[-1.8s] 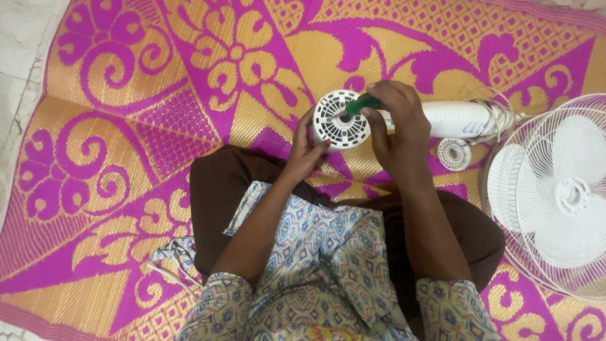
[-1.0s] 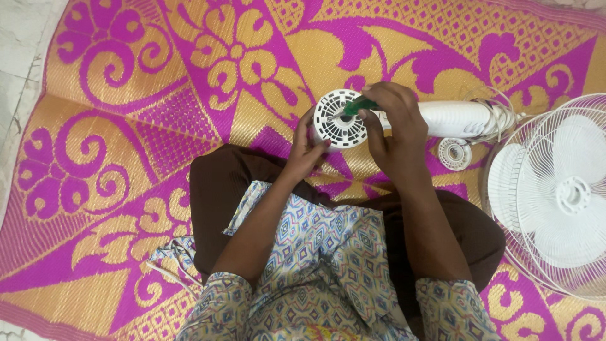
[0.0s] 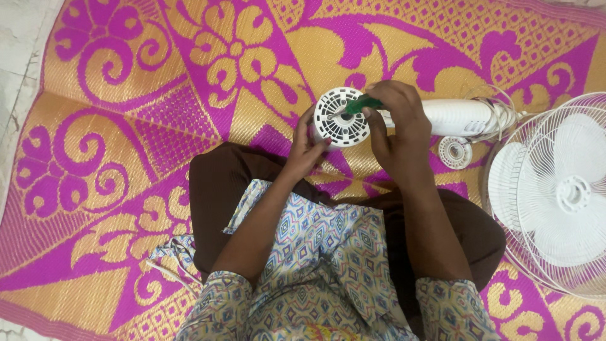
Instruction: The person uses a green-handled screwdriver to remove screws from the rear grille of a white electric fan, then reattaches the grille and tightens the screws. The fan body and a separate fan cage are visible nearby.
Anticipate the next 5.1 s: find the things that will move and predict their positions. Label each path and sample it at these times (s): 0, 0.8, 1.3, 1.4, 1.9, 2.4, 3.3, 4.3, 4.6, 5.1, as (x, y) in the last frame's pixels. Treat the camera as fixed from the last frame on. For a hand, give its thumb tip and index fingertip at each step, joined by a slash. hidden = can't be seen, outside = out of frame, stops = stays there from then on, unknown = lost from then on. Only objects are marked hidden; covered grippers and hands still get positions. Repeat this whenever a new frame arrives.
green-handled screwdriver: (357, 105) (364, 114) (363, 103) (365, 107) (367, 107) (365, 108) (355, 112) (339, 119) (345, 125) (357, 146)
white fan body with motor housing: (428, 117) (425, 116) (423, 117) (423, 116) (427, 115) (425, 116) (416, 121) (397, 129) (403, 131) (428, 134)
left hand: (330, 140)/(314, 106) (328, 140)/(313, 106) (330, 140)/(314, 106) (329, 140)/(315, 106) (331, 140)/(315, 105) (329, 141)/(316, 106) (325, 145)/(312, 110) (324, 153)/(311, 120) (325, 153)/(310, 121) (336, 160)/(334, 143)
right hand: (367, 107)/(372, 89) (376, 104)/(395, 99) (396, 98)/(382, 81) (408, 97)/(387, 85) (414, 97)/(397, 88) (412, 100)/(395, 91) (363, 118)/(369, 101) (364, 94)/(342, 100) (392, 95)/(366, 101) (417, 121)/(391, 128)

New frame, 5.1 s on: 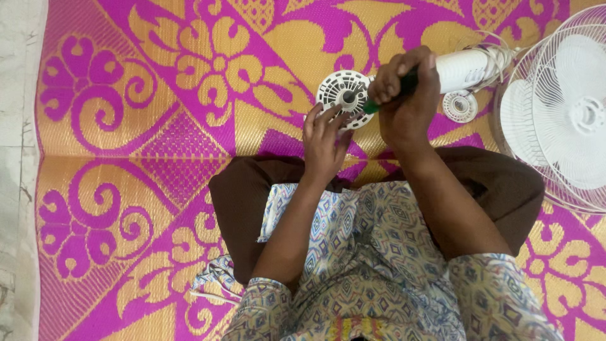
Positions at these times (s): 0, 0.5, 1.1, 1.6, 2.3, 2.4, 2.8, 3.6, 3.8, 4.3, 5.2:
green-handled screwdriver: (373, 105) (389, 101) (421, 78) (413, 88) (390, 95) (388, 91) (367, 91) (361, 119) (372, 118) (571, 77) outside
white fan body with motor housing: (441, 74) (423, 61) (449, 58) (447, 65) (428, 70) (424, 69) (410, 68) (403, 81) (402, 79) (412, 82) (412, 82)
left hand: (351, 130)/(345, 113) (344, 136)/(344, 127) (358, 119)/(323, 86) (356, 120)/(328, 90) (344, 124)/(330, 111) (341, 118)/(326, 103) (324, 116)/(312, 99) (317, 133)/(312, 129) (328, 131)/(314, 128) (303, 127)/(301, 129) (461, 108)/(468, 95)
right hand: (431, 59)/(404, 76) (402, 86)/(402, 80) (421, 77)/(427, 63) (393, 101)/(404, 69) (362, 110)/(371, 76) (362, 105)/(374, 71) (353, 98)/(364, 84) (355, 118)/(355, 105) (366, 117)/(365, 105) (535, 56)/(536, 57) (602, 56)/(599, 61)

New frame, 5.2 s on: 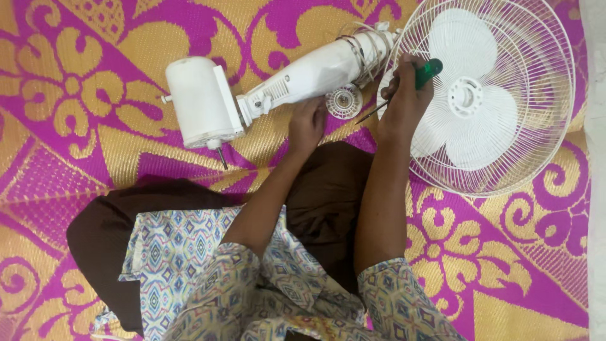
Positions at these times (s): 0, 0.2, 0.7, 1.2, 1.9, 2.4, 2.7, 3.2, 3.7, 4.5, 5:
green-handled screwdriver: (417, 81) (372, 78) (210, 163) (203, 167) (187, 149) (249, 147) (244, 143) (225, 190) (225, 190) (253, 170) (240, 142)
white fan body with motor housing: (286, 87) (286, 87) (280, 89) (280, 85) (271, 88) (266, 76) (267, 73) (269, 73) (271, 76) stops
left hand: (322, 112)/(324, 99) (273, 129)/(274, 118) (179, 142)/(174, 140) (182, 136)/(188, 133) (173, 153)/(162, 155) (146, 128)/(134, 129) (151, 131)/(137, 130) (198, 141)/(170, 80) (204, 144)/(177, 86) (203, 132)/(174, 84) (202, 133)/(173, 86)
right hand: (406, 58)/(406, 62) (358, 60)/(360, 64) (217, 165)/(218, 152) (209, 172)/(218, 164) (198, 148)/(206, 157) (255, 154)/(257, 143) (249, 144)/(262, 132) (185, 109)/(191, 96) (192, 110)/(195, 93) (261, 161)/(262, 158) (235, 147)/(233, 142)

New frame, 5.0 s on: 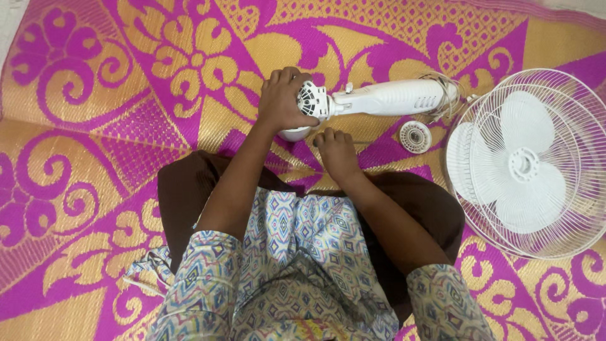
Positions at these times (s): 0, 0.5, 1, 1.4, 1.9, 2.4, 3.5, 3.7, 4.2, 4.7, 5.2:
green-handled screwdriver: (339, 141) (322, 126) stops
white fan body with motor housing: (373, 99) (371, 98) (371, 97) (372, 94) (376, 89) (368, 91) (367, 97) (358, 100) (348, 98) (353, 102) (359, 105)
left hand: (313, 122)/(308, 78) (314, 125)/(310, 82) (313, 126)/(315, 79) (313, 125)/(312, 78) (318, 127)/(312, 81) (318, 131)/(312, 73) (299, 130)/(278, 90) (296, 136)/(277, 98) (293, 149)/(276, 90) (295, 147)/(284, 107) (296, 151)/(287, 108)
right hand: (325, 146)/(325, 141) (333, 112)/(332, 113) (319, 114)/(326, 112) (320, 116)/(330, 117) (331, 87)/(333, 85) (331, 82)/(326, 91) (316, 92)/(322, 96) (294, 90)/(300, 92) (284, 90)/(291, 89) (270, 99)/(282, 99) (274, 103)/(283, 103)

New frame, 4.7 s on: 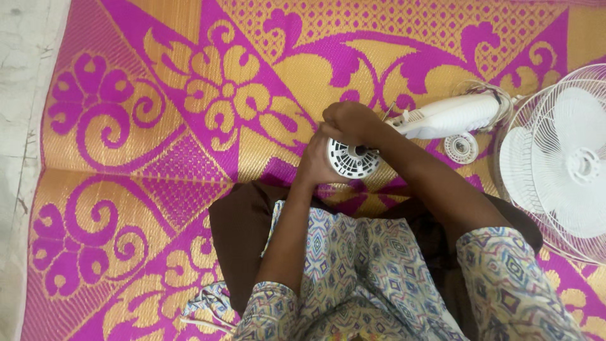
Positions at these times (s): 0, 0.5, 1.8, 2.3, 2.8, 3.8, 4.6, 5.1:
white fan body with motor housing: (417, 123) (423, 125) (416, 117) (425, 122) (426, 123) (421, 126) (431, 126) (430, 126)
left hand: (355, 175)/(341, 135) (355, 178)/(342, 135) (358, 163)/(326, 116) (370, 160)/(334, 113) (367, 153)/(357, 108) (370, 155)/(363, 130) (369, 160)/(363, 133) (374, 156)/(375, 122)
right hand: (324, 129)/(335, 126) (328, 131)/(336, 129) (381, 157)/(395, 131) (365, 159)/(385, 115) (372, 149)/(380, 113) (371, 151)/(373, 120) (372, 155)/(375, 121) (373, 158)/(376, 124)

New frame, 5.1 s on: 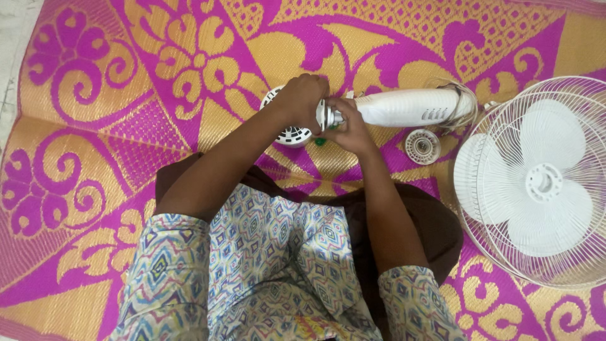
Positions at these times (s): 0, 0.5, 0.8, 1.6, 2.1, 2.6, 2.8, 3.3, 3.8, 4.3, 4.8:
left hand: (315, 132)/(320, 98) (314, 141)/(319, 83) (306, 145)/(311, 82) (303, 151)/(312, 97) (303, 151)/(308, 97) (303, 150)/(306, 90) (317, 140)/(282, 92) (323, 139)/(302, 85) (316, 134)/(322, 98) (319, 133)/(324, 97) (320, 131)/(319, 102)
right hand: (319, 136)/(326, 102) (326, 102)/(324, 99) (327, 98)/(321, 105) (324, 94)/(325, 113) (328, 93)/(325, 103) (320, 124)/(319, 119) (319, 128)/(322, 114) (326, 113)/(326, 112) (335, 116)/(330, 116) (327, 131)/(333, 89) (328, 131)/(330, 100)

